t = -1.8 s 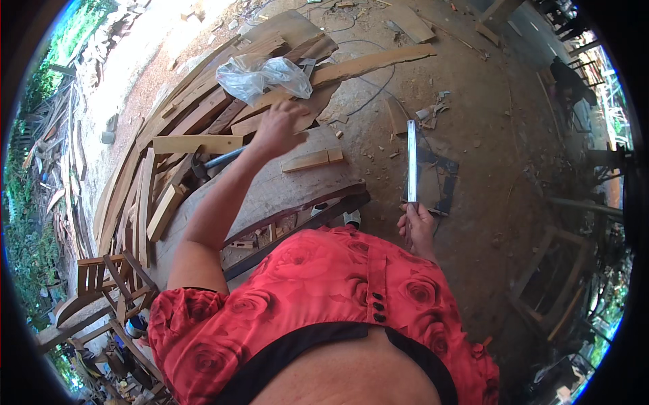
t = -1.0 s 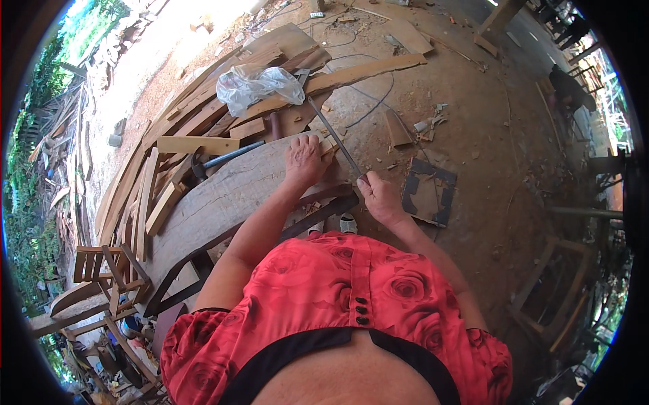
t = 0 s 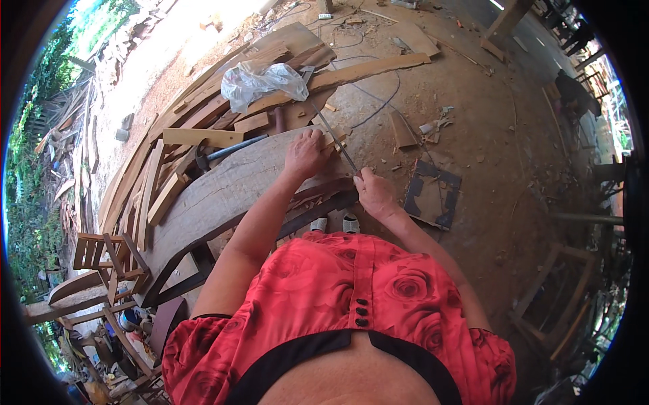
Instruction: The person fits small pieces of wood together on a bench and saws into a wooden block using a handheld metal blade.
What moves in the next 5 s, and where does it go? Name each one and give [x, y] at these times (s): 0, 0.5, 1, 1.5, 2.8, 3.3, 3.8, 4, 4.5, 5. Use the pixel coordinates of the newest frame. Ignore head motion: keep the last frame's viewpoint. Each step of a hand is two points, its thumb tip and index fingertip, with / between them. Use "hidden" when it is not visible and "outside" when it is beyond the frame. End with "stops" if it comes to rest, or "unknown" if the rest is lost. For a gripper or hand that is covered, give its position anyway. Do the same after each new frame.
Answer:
metal saw blade with handle: [336, 140] [336, 141] [344, 155] [341, 150] [348, 159] [351, 166] [345, 167] [344, 160] stops
right hand: [355, 178]/[363, 178] [356, 179]/[364, 179] [368, 195]/[374, 195] [362, 185]/[369, 186] [370, 197]/[376, 198] [374, 206]/[378, 209] [369, 206]/[374, 208] [368, 199]/[371, 199] [371, 200]/[371, 198] [373, 203]/[372, 201]

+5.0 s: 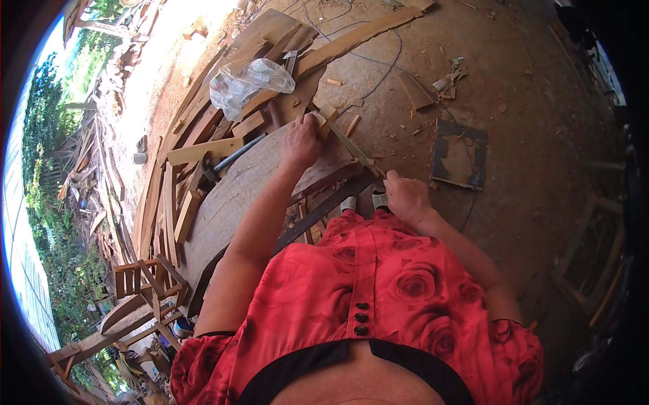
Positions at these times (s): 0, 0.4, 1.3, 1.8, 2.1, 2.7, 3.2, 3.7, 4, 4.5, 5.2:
metal saw blade with handle: [349, 143] [342, 135] [334, 126] [343, 134] [345, 138] [350, 143] [352, 143] [349, 140] [328, 118] [332, 112] [348, 131]
right hand: [389, 183]/[389, 181] [375, 169]/[376, 167] [362, 150]/[363, 151] [373, 161]/[375, 161] [379, 172]/[382, 171] [382, 178]/[386, 177] [389, 177]/[393, 178] [387, 173]/[386, 170] [356, 142]/[356, 140] [354, 136]/[361, 135] [384, 167]/[392, 167]

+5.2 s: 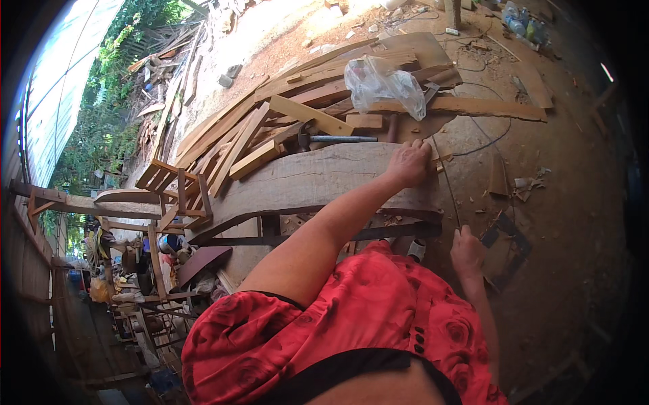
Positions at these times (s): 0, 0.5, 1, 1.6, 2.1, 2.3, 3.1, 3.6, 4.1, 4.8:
metal saw blade with handle: [446, 182] [447, 182] [443, 175] [442, 184] [439, 167] [444, 182] [437, 160] [438, 156] [437, 152] [439, 175]
right hand: [456, 230]/[460, 234] [454, 227]/[458, 232] [451, 214]/[455, 218] [453, 233]/[453, 233] [449, 216]/[451, 218] [451, 225]/[453, 229] [443, 193]/[446, 197] [444, 191]/[444, 192] [443, 188]/[444, 189] [449, 214]/[448, 213]

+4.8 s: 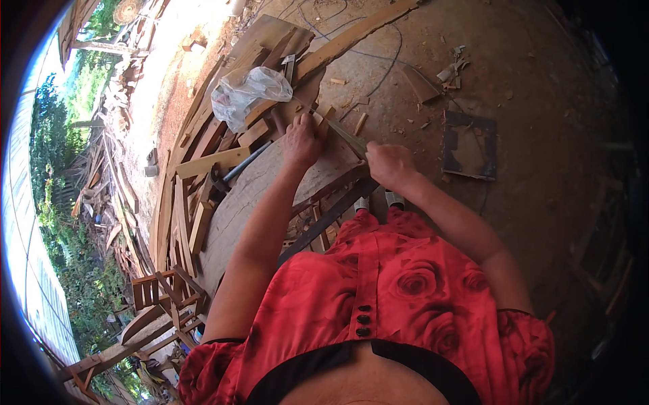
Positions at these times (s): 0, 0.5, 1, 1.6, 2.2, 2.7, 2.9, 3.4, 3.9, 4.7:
metal saw blade with handle: [340, 132] [336, 126] [331, 119] [342, 131] [348, 137] [344, 134] [340, 129] [346, 133] [348, 137] [337, 126]
right hand: [374, 159]/[373, 157] [366, 152]/[366, 151] [358, 145]/[359, 144] [375, 159]/[373, 158] [385, 168]/[384, 167] [378, 162]/[378, 162] [371, 154]/[374, 155] [381, 165]/[380, 164] [385, 169]/[384, 168] [367, 151]/[366, 149]

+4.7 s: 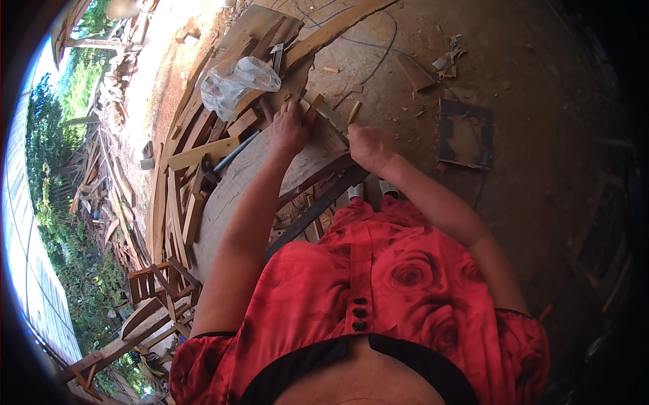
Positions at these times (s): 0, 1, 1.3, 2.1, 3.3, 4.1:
metal saw blade with handle: [324, 114] [320, 109] [338, 125] [315, 105] [312, 106] [335, 126]
right hand: [355, 139]/[355, 137] [348, 133]/[347, 131] [375, 154]/[373, 153] [339, 127]/[339, 124] [340, 127]/[343, 128] [375, 156]/[375, 155]

